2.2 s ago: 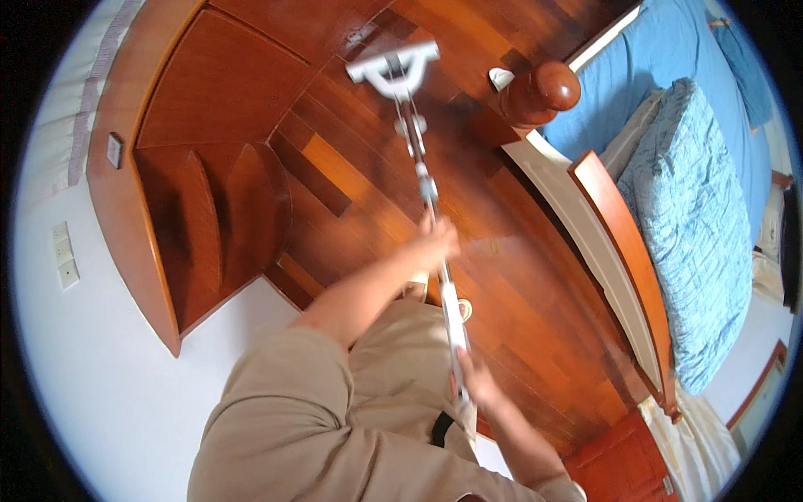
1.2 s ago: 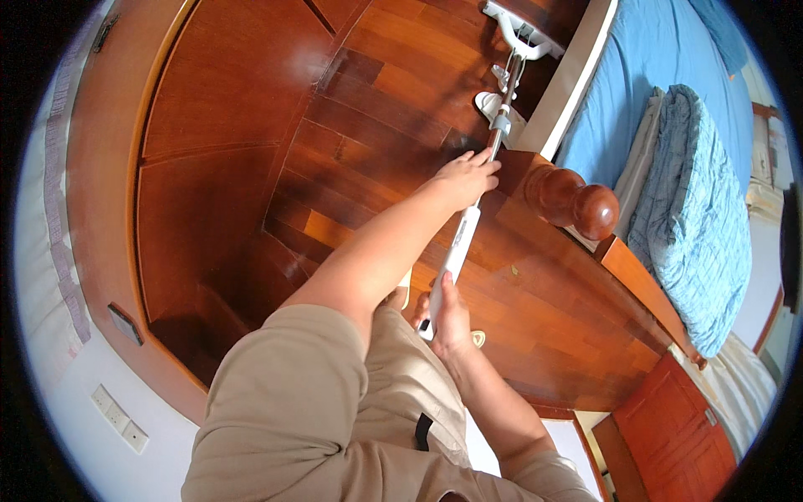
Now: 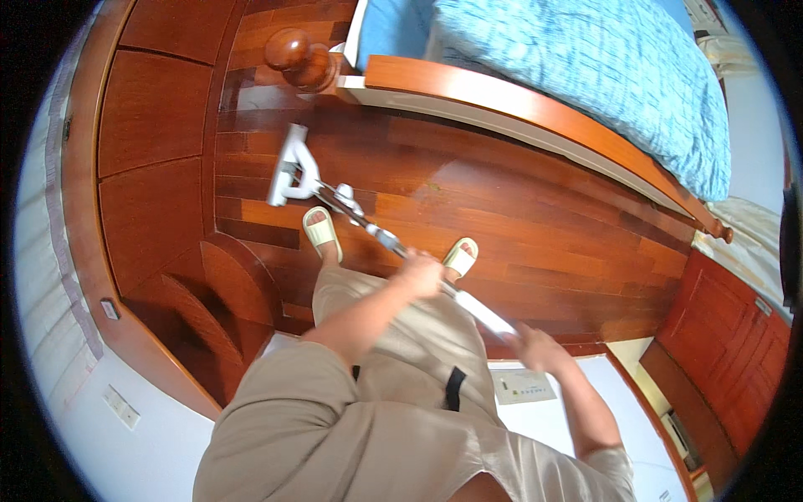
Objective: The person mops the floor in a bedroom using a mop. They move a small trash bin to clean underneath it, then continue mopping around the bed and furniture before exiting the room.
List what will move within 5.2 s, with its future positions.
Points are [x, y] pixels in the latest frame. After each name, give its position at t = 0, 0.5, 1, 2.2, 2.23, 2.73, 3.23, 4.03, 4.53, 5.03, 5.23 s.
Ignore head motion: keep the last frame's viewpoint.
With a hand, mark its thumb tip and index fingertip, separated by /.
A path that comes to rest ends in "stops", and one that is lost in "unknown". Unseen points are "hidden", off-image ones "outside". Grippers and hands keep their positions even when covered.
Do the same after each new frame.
white sponge mop with metal pole: [388, 240] [541, 289] [283, 268] [401, 368] [408, 367] [568, 382] [426, 339] [638, 363] [501, 339] [511, 309] [569, 324]
left hand: [432, 284]/[433, 281] [580, 345]/[580, 341] [333, 276]/[335, 263] [502, 397]/[502, 386] [512, 398]/[512, 388] [640, 428]/[641, 420] [531, 360]/[527, 349] [689, 389]/[691, 385] [602, 347]/[597, 338] [610, 335]/[605, 327] [650, 350]/[646, 341]
right hand: [507, 333]/[516, 328] [646, 420]/[650, 394] [385, 331]/[403, 330] [415, 348]/[397, 328] [427, 350]/[408, 331] [582, 389]/[567, 369] [427, 304]/[413, 292] [649, 362]/[636, 349] [508, 314]/[493, 310] [523, 295]/[507, 275] [580, 317]/[566, 299]

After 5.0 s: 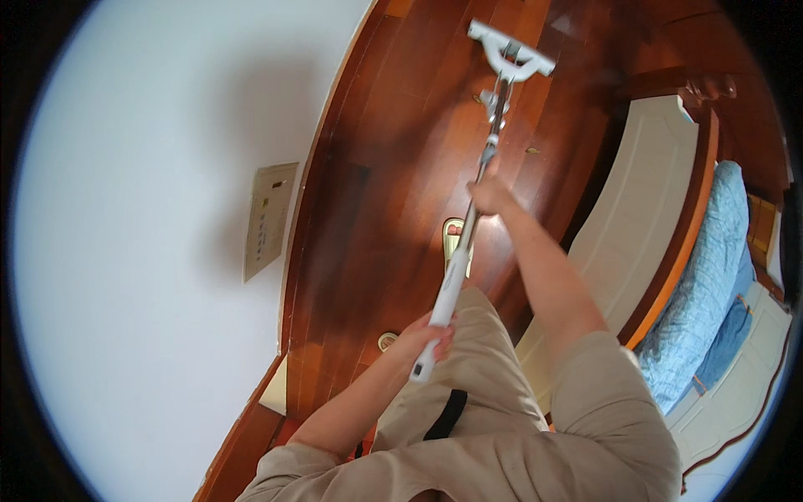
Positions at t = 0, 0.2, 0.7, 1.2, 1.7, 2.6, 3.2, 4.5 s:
white sponge mop with metal pole: [488, 153] [431, 259] [364, 403] [575, 151] [482, 300] [531, 275] [566, 236] [337, 384]
left hand: [449, 332]/[454, 320] [384, 423]/[392, 409] outside [554, 299]/[551, 290] [421, 431]/[424, 421] [456, 423]/[450, 397] [515, 371]/[514, 355] [346, 470]/[345, 456]
right hand: [470, 185]/[494, 167] [414, 284]/[448, 256] [354, 419]/[377, 392] [552, 160]/[572, 143] [457, 320]/[490, 297] [515, 292]/[514, 279] [547, 232]/[560, 232] [348, 370]/[356, 363]

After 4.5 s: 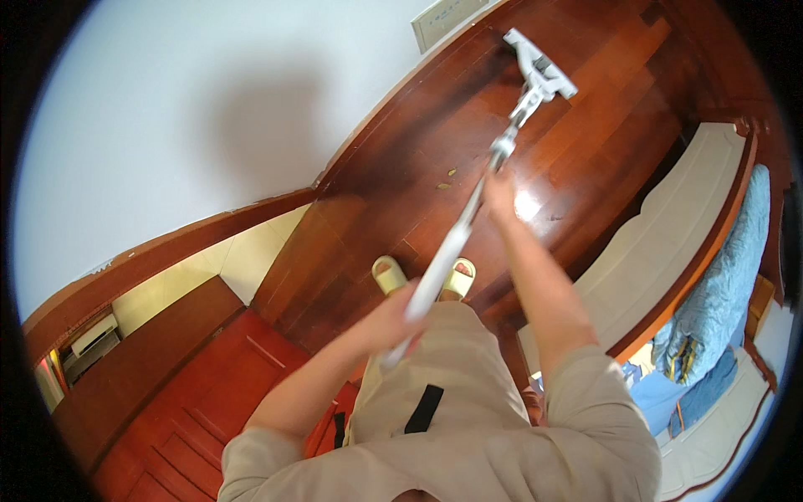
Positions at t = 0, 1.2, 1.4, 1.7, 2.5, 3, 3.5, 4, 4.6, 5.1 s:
white sponge mop with metal pole: [502, 148] [311, 353] [310, 360] [373, 257] [347, 286] [300, 331] [511, 279] [353, 306] [318, 342] [354, 373]
left hand: [430, 326]/[431, 300] [299, 457]/[302, 442] [290, 463]/[293, 447] [323, 401]/[330, 378] [272, 398]/[284, 383] [228, 409]/[235, 392] [402, 368]/[412, 354] [229, 364]/[242, 353] [193, 369]/[206, 356] [240, 365]/[251, 357]
right hand: [483, 168]/[491, 169] [307, 387]/[325, 367] [299, 393]/[319, 374] [358, 294]/[376, 278] [318, 314]/[348, 304] [269, 350]/[295, 342] [472, 275]/[482, 272] [307, 312]/[326, 315] [278, 334]/[297, 336] [333, 349]/[342, 352]

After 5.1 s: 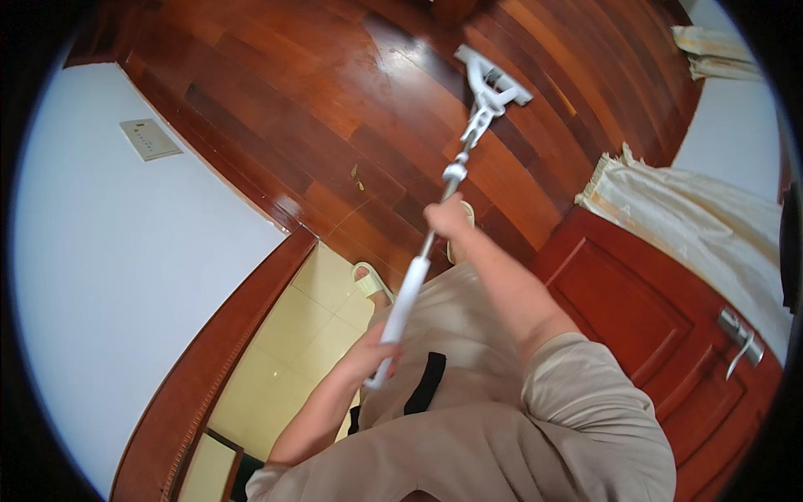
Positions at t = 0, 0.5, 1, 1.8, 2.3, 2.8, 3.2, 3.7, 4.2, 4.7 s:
white sponge mop with metal pole: [454, 173] [311, 338] [528, 229] [338, 350] [249, 324] [303, 264] [379, 303] [448, 365] [316, 289] [413, 340]
left hand: [399, 351]/[401, 330] [276, 481]/[277, 458] [445, 348]/[450, 332] [263, 482]/[271, 458] [287, 363]/[296, 359] [352, 295]/[366, 277] [418, 338]/[431, 333] [473, 399]/[484, 396] [362, 309]/[368, 301] [461, 360]/[471, 349]
right hand: [431, 208]/[451, 201] [291, 370]/[311, 361] [503, 231]/[516, 229] [310, 347]/[325, 340] [315, 317]/[308, 310] [401, 382]/[398, 373] [468, 421]/[463, 418] [516, 477]/[510, 470] [407, 396]/[409, 391] [514, 446]/[520, 436]

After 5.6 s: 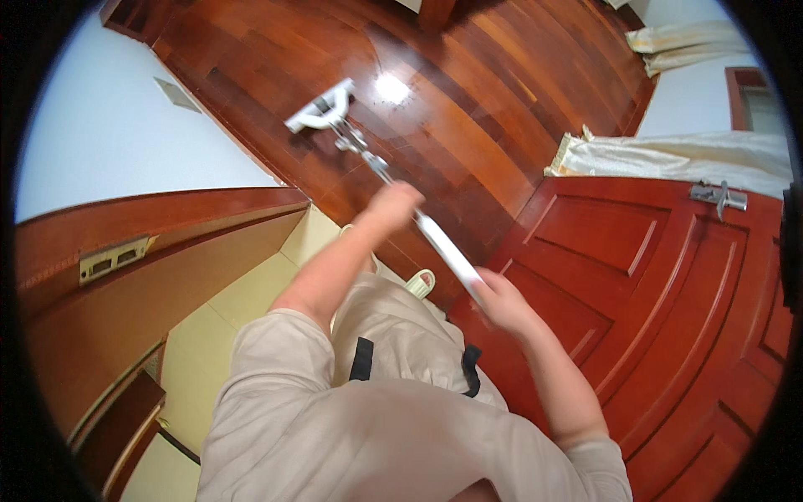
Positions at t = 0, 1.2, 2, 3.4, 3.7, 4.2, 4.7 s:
white sponge mop with metal pole: [379, 167] [500, 242] [413, 329] [506, 344] [529, 315] [475, 281] [459, 312]
left hand: [411, 208]/[416, 206] [495, 302]/[499, 300] [396, 385]/[398, 388] [503, 376]/[513, 377] [507, 319]/[511, 332] [429, 305]/[433, 296] [410, 350]/[421, 341]
right hand: [476, 284]/[465, 286] [516, 388]/[503, 383] [391, 469]/[382, 463] [556, 474]/[559, 456] [530, 438]/[552, 425] [382, 353]/[411, 349] [384, 415]/[408, 415]

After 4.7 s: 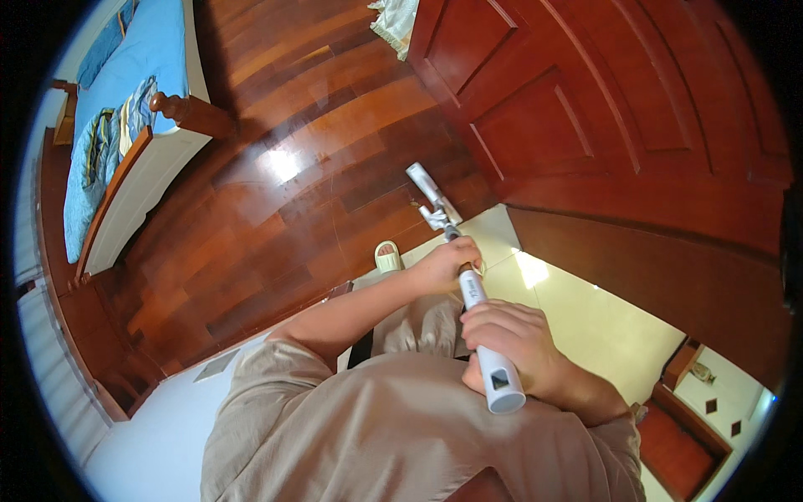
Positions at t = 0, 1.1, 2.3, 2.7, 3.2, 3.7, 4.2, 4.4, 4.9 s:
white sponge mop with metal pole: [452, 235] [452, 195] [447, 260] [479, 310] [572, 295] [615, 384] [593, 421] [586, 410] [565, 391]
left hand: [479, 281]/[476, 268] [457, 212]/[464, 204] [455, 278]/[457, 270] [472, 302]/[473, 291] [560, 277]/[589, 254] [440, 253]/[442, 241] [523, 305]/[522, 300] [522, 253]/[521, 248] [599, 236]/[599, 237]
right hand: [476, 355]/[481, 341] [463, 177]/[472, 179] [502, 354]/[490, 352] [519, 390]/[512, 389] [591, 336]/[600, 305] [680, 458]/[675, 460] [606, 489]/[603, 487] [588, 464]/[583, 464] [553, 429]/[551, 429]

